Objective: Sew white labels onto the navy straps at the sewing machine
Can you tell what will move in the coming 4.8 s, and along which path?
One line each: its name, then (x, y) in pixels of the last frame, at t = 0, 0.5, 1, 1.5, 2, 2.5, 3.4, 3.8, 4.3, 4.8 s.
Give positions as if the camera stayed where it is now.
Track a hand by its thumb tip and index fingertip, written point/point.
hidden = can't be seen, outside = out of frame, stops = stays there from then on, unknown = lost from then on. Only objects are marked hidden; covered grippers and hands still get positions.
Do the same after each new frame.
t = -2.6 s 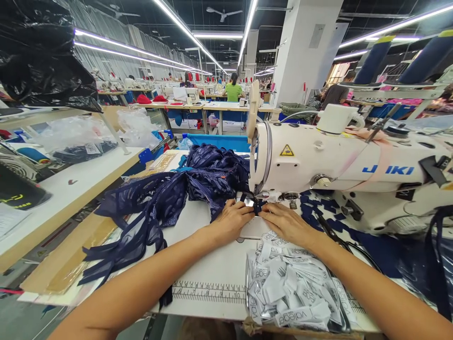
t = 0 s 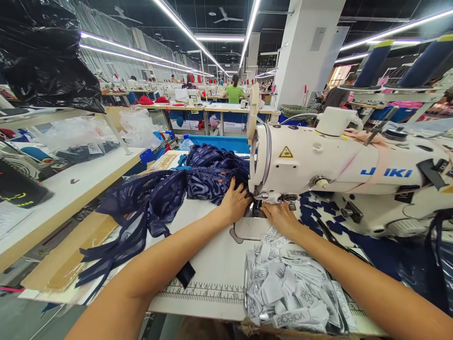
bundle of navy mesh garments: (178, 187) (178, 187) (186, 191) (187, 211) (196, 191) stops
navy strap: hidden hidden hidden hidden hidden (215, 245) (257, 215) stops
left hand: (245, 202)/(250, 200) (242, 214)/(248, 211) (122, 180)/(129, 179) (173, 255)/(175, 257) (201, 229)/(210, 222) (231, 272)/(223, 281) (249, 238)/(257, 233) (247, 240)/(257, 235) (247, 236)/(255, 235) (252, 234)/(256, 231)
right hand: (263, 207)/(262, 209) (267, 205)/(267, 210) (269, 219)/(264, 217) (214, 202)/(215, 200) (228, 212)/(226, 209) (309, 224)/(302, 225) (270, 218)/(269, 218) (264, 214)/(264, 219) (261, 214)/(261, 219) (268, 221)/(259, 222)

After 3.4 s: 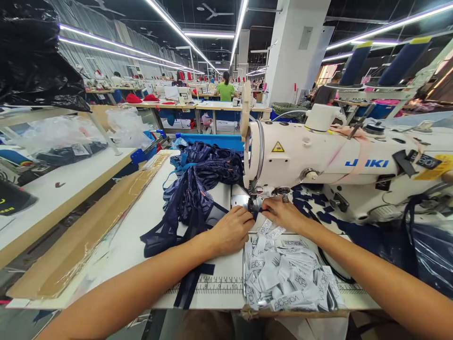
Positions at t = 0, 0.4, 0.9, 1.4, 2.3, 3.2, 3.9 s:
left hand: (245, 232)/(253, 227) (244, 235)/(253, 229) (244, 231)/(251, 229) (248, 229)/(252, 226) (252, 220)/(254, 216) (241, 216)/(250, 213) (239, 223)/(251, 215)
right hand: (265, 212)/(264, 212) (259, 209)/(259, 214) (256, 209)/(256, 213) (263, 216)/(254, 216) (269, 210)/(254, 205) (260, 213)/(251, 209) (261, 216)/(253, 214)

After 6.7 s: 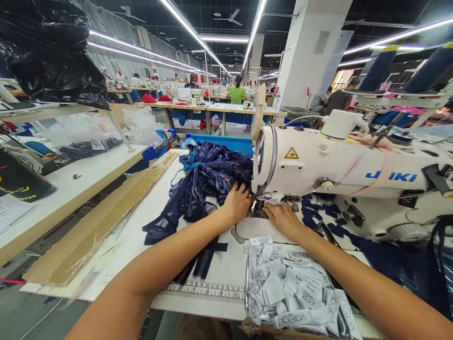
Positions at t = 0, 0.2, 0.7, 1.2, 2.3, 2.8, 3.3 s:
left hand: (247, 203)/(249, 202) (247, 203)/(250, 201) (247, 203)/(252, 202) (249, 203)/(251, 203) (248, 202)/(251, 204) (243, 200)/(248, 196) (243, 214)/(244, 214)
right hand: (265, 208)/(264, 209) (265, 208)/(263, 209) (272, 208)/(270, 209) (270, 203)/(267, 207) (267, 203)/(275, 214) unknown

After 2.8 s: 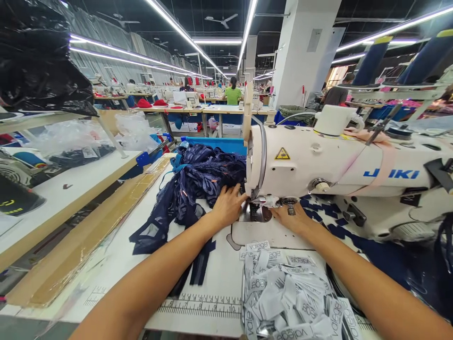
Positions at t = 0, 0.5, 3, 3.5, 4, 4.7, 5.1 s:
navy strap: hidden (246, 204) (251, 212) (254, 213) (249, 211) (251, 215) (255, 215)
left hand: (238, 204)/(244, 200) (239, 219)/(239, 219) (244, 224)/(246, 225) (243, 220)/(242, 221) (253, 233)/(253, 235) (247, 214)/(246, 206) (252, 220)/(253, 208)

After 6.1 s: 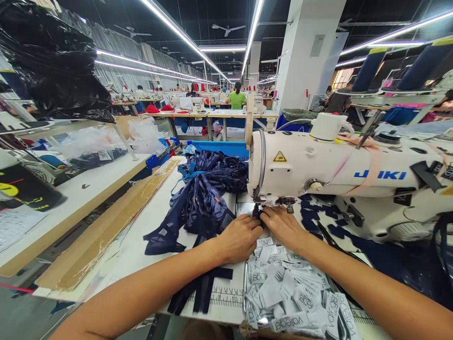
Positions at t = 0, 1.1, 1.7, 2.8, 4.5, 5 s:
navy strap: (258, 215) (260, 217) (260, 217) (260, 214) (242, 211) (242, 211)
left hand: (254, 239)/(257, 239) (257, 237)/(265, 231) (256, 237)/(265, 231) (256, 232)/(262, 225) (251, 255)/(263, 252) unknown
right hand: (271, 220)/(265, 221) (269, 217)/(262, 220) (269, 218)/(259, 218) (270, 216)/(260, 212) (268, 210)/(262, 207) (270, 211)/(262, 207)

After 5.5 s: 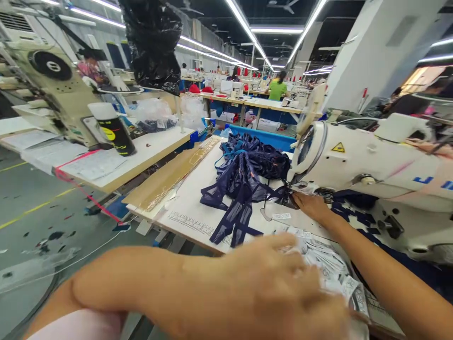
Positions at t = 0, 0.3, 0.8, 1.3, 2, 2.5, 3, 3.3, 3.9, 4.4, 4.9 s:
navy strap: (241, 227) (241, 227) (241, 227) (255, 224) (281, 188) (285, 200) (285, 203) (287, 203) (288, 203) (288, 204) (285, 200)
left hand: (283, 276)/(290, 272) (249, 183)/(243, 187) (244, 200)/(247, 201) (256, 221)/(250, 227) (287, 202)/(288, 207) (276, 213)/(284, 215) (274, 211)/(283, 215) (275, 212)/(284, 216) (274, 212)/(282, 216) (278, 212)/(284, 214) (279, 209)/(285, 211)
right hand: (298, 198)/(292, 194) (299, 208)/(291, 207) (303, 215)/(300, 218) (353, 221)/(348, 223) (335, 202)/(330, 205) (302, 208)/(301, 213) (296, 204)/(295, 207) (296, 204)/(295, 207) (292, 201)/(292, 204) (293, 203)/(289, 206) (301, 206)/(287, 200)

